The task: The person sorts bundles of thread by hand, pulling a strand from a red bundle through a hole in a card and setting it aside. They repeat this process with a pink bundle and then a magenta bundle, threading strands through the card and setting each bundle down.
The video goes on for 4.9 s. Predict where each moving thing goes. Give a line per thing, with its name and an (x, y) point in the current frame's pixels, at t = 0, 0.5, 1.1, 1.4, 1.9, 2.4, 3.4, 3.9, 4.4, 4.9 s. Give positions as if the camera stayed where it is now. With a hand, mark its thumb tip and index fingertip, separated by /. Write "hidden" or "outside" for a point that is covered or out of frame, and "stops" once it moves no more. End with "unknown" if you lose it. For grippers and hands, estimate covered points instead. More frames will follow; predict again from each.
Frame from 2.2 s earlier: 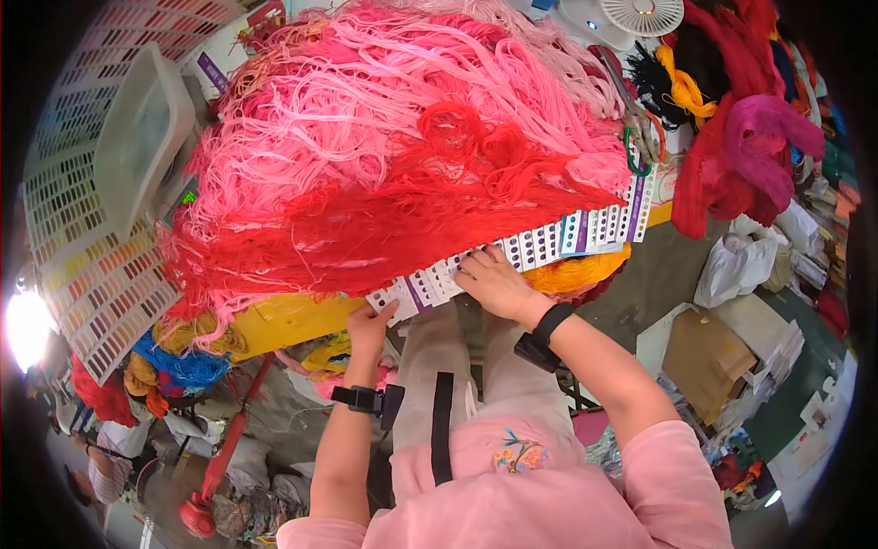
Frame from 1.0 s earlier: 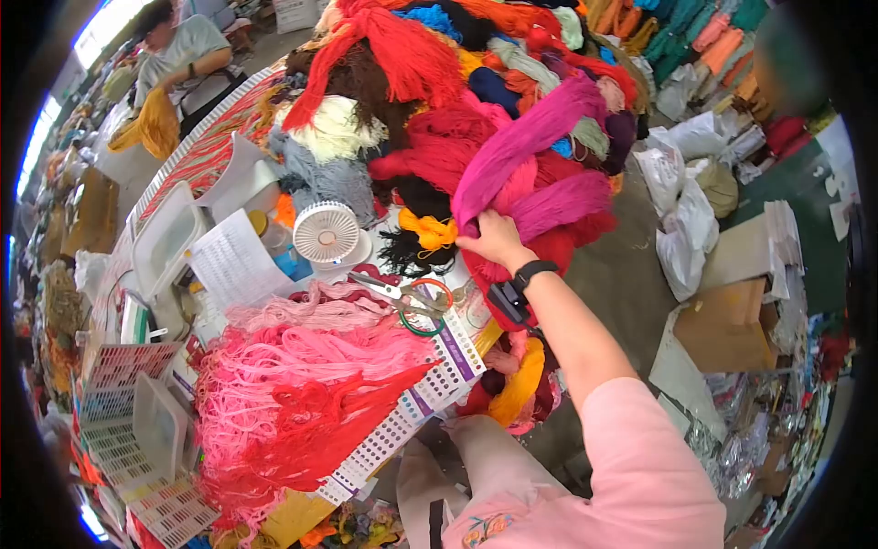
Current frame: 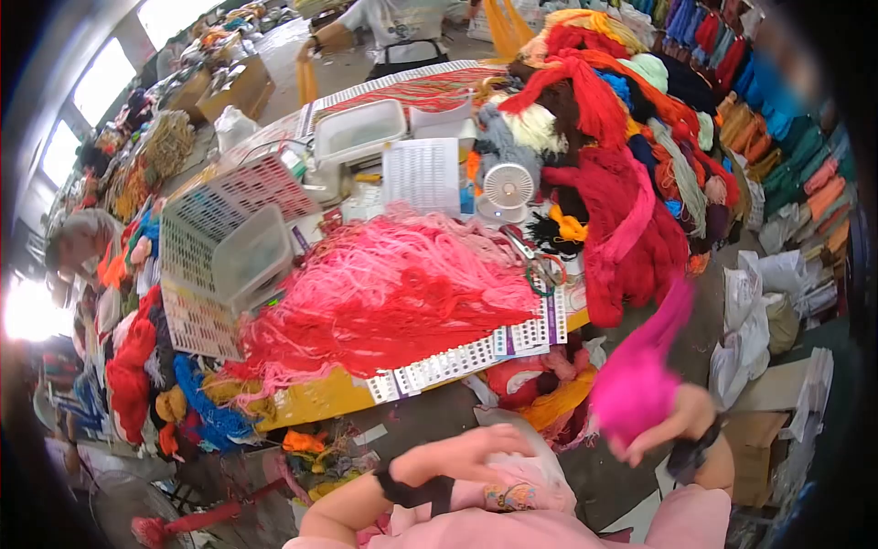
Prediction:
large magenta thread bundle: (638, 382) (345, 512) (285, 520) (292, 517) (265, 525) (315, 490) (331, 490) (316, 508) (294, 511) (298, 510)
left hand: (510, 480)/(526, 454) (329, 513)/(374, 470) (235, 513)/(243, 493) (213, 528)/(218, 523) (168, 527)/(173, 530) (278, 495)/(281, 495) (320, 486)/(324, 493) (325, 495)/(356, 470) (336, 499)/(349, 482) (340, 497)/(355, 487)
right hand: (632, 453)/(619, 437) outside/(391, 548) (365, 528)/(361, 522) (404, 491)/(400, 486) (450, 453)/(446, 445) (440, 454)/(439, 444) (396, 489)/(391, 479) (352, 497)/(350, 496) (352, 501)/(348, 502) (358, 502)/(352, 502)

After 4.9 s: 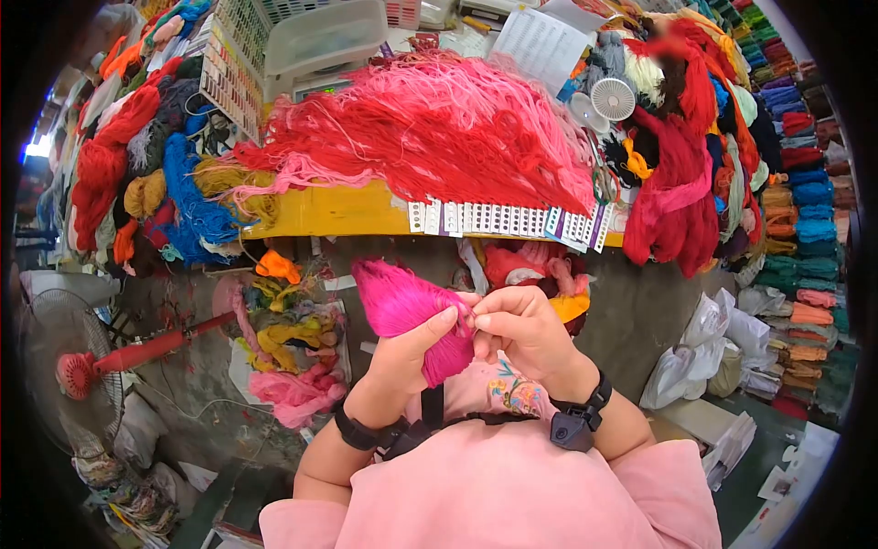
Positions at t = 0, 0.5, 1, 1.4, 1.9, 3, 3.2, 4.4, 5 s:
large magenta thread bundle: (414, 316) (429, 321) (441, 322) (440, 322) (447, 324) (437, 319) (440, 318) (438, 306) (314, 283)
magenta thread strand: hidden hidden hidden hidden hidden hidden hidden (479, 288) (542, 198)
left hand: (448, 311)/(471, 299) (456, 307)/(471, 296) (462, 310)/(482, 302) (458, 309)/(479, 302) (454, 302)/(487, 293) (446, 301)/(476, 287) (444, 297)/(480, 279) (456, 282)/(470, 280) (231, 282)/(223, 292)
right hand: (484, 318)/(474, 317) (484, 324)/(479, 325) (496, 320)/(491, 321) (497, 329)/(488, 332) (488, 323)/(475, 312) (511, 310)/(495, 306) (495, 301)/(482, 298) (511, 302)/(503, 301) (640, 159)/(641, 164)

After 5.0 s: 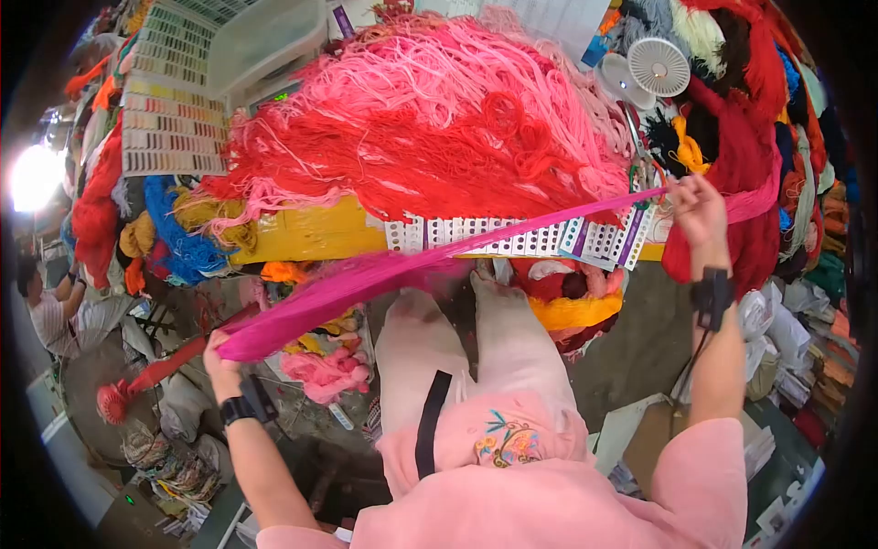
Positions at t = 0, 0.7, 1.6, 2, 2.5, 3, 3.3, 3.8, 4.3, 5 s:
large magenta thread bundle: (295, 316) (342, 241) (346, 231) (355, 236) (264, 251) (237, 292) (210, 327) (202, 368) (207, 381) (214, 385)
magenta thread strand: (549, 220) (508, 209) (500, 215) (494, 217) (316, 238) (292, 204) stops
left hand: (214, 331)/(209, 341) (377, 236)/(379, 239) (369, 228)/(370, 236) (371, 234)/(381, 228) (223, 214)/(225, 223) (226, 288)/(257, 276) (198, 317)/(229, 294) (208, 366)/(227, 355) (212, 375)/(231, 368) (212, 363)/(235, 365)
right hand: (694, 172)/(695, 180) (405, 228)/(405, 222) (397, 247)/(398, 227) (401, 238)/(398, 225) (387, 240)/(392, 221) (318, 277)/(323, 268) (230, 325)/(229, 328) (223, 386)/(220, 389) (234, 394)/(227, 388) (235, 401)/(232, 396)

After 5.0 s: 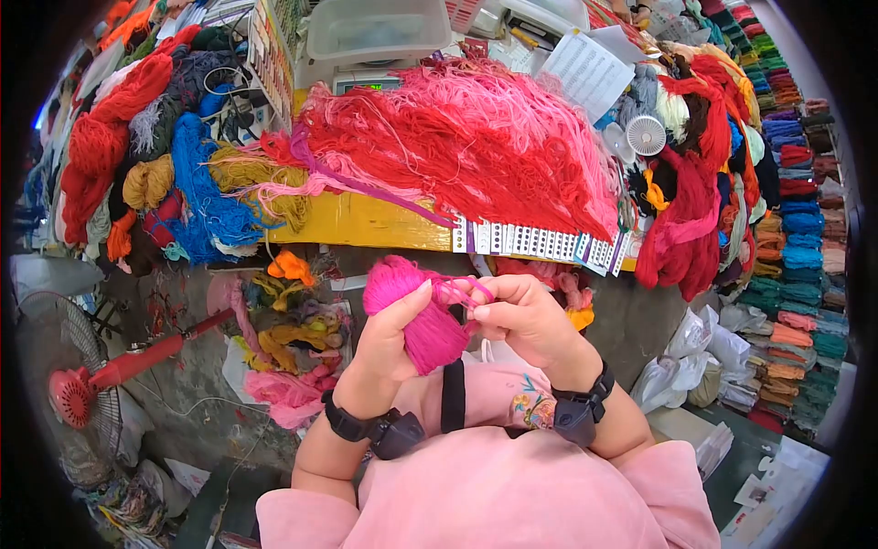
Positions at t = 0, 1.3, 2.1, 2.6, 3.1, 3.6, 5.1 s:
large magenta thread bundle: (413, 310) (414, 319) (404, 314) (423, 301) (423, 288) (405, 254) (453, 226)
magenta thread strand: (464, 288) (465, 282) (465, 277) (474, 270) (474, 275) (500, 262) (551, 213)
left hand: (423, 279)/(462, 278) (406, 294)/(453, 288) (401, 289)/(451, 275) (425, 281)/(461, 263) (436, 274)/(456, 265) (407, 242)/(424, 249) (474, 230)/(476, 234)
right hand: (476, 311)/(470, 306) (475, 303)/(460, 300) (469, 305)/(462, 298) (459, 293)/(447, 281) (472, 289)/(462, 283) (556, 264)/(555, 264) (482, 242)/(483, 223)

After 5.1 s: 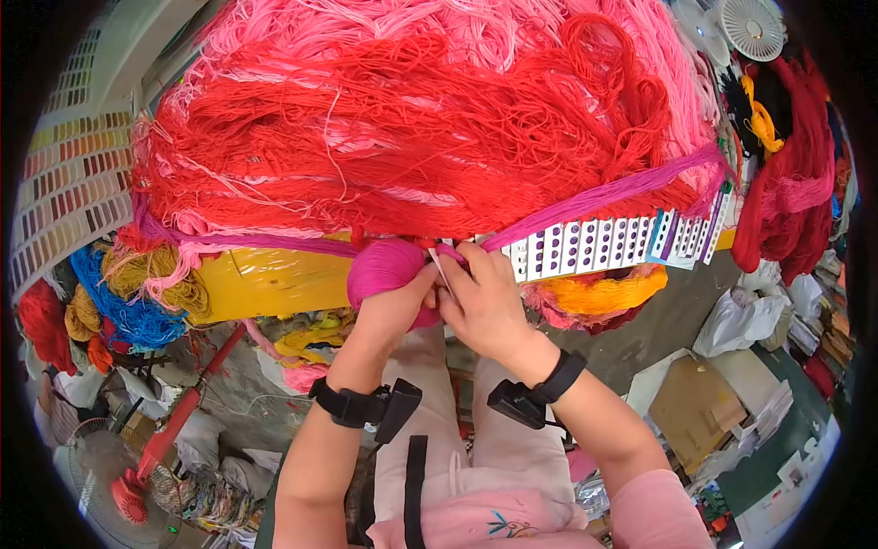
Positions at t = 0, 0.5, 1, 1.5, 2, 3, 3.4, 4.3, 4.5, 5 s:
large magenta thread bundle: (387, 274) (362, 279) (387, 275) (167, 336) outside outside outside outside outside outside
magenta thread strand: (604, 196) (601, 206) (603, 210) (254, 259) (239, 227) stops
left hand: (435, 268)/(439, 277) (400, 266)/(402, 279) (425, 271)/(427, 268) (97, 307)/(105, 294) (204, 546)/(234, 519) outside outside outside outside outside
right hand: (452, 293)/(448, 256) (454, 290)/(453, 257) (452, 274)/(454, 246) (433, 282)/(441, 244) outside/(260, 547) unknown

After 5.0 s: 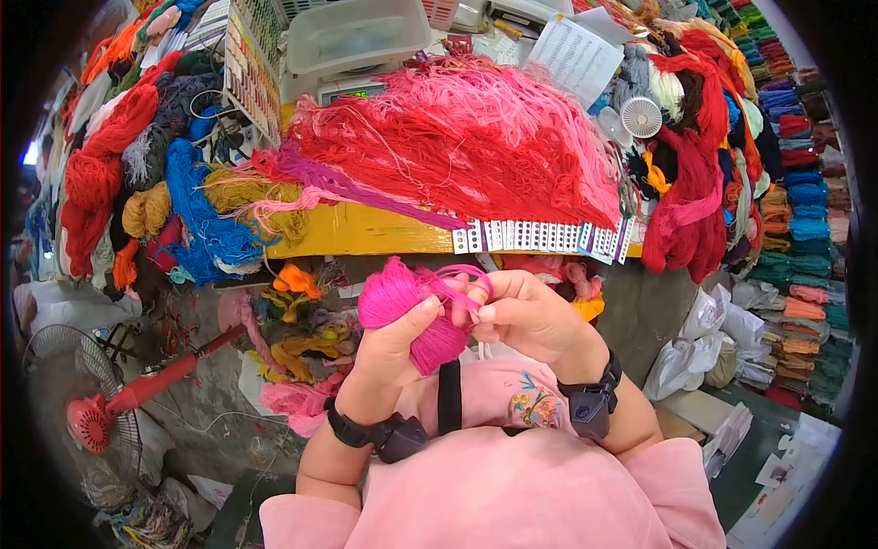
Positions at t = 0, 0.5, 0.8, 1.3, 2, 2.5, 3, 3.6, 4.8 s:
large magenta thread bundle: (412, 310) (405, 312) (405, 318) (397, 319) (405, 286) (314, 281) (461, 231) (465, 223) (386, 209)
magenta thread strand: (469, 274) (459, 268) (452, 272) (449, 273) (479, 311) (607, 196) (566, 209) (561, 208) (434, 195)
left hand: (433, 300)/(453, 279) (397, 297)/(446, 278) (399, 302)/(442, 278) (400, 312)/(436, 277) (417, 279)/(417, 299) (242, 274)/(246, 270) (490, 231)/(488, 235) (481, 222)/(482, 226) (359, 160)/(368, 169)
right hand: (476, 314)/(473, 313) (457, 300)/(439, 292) (434, 309)/(425, 300) (442, 303)/(427, 300) (525, 319)/(524, 326) (702, 187)/(701, 192) (499, 229)/(500, 223) (498, 238)/(497, 223) (480, 229)/(486, 211)

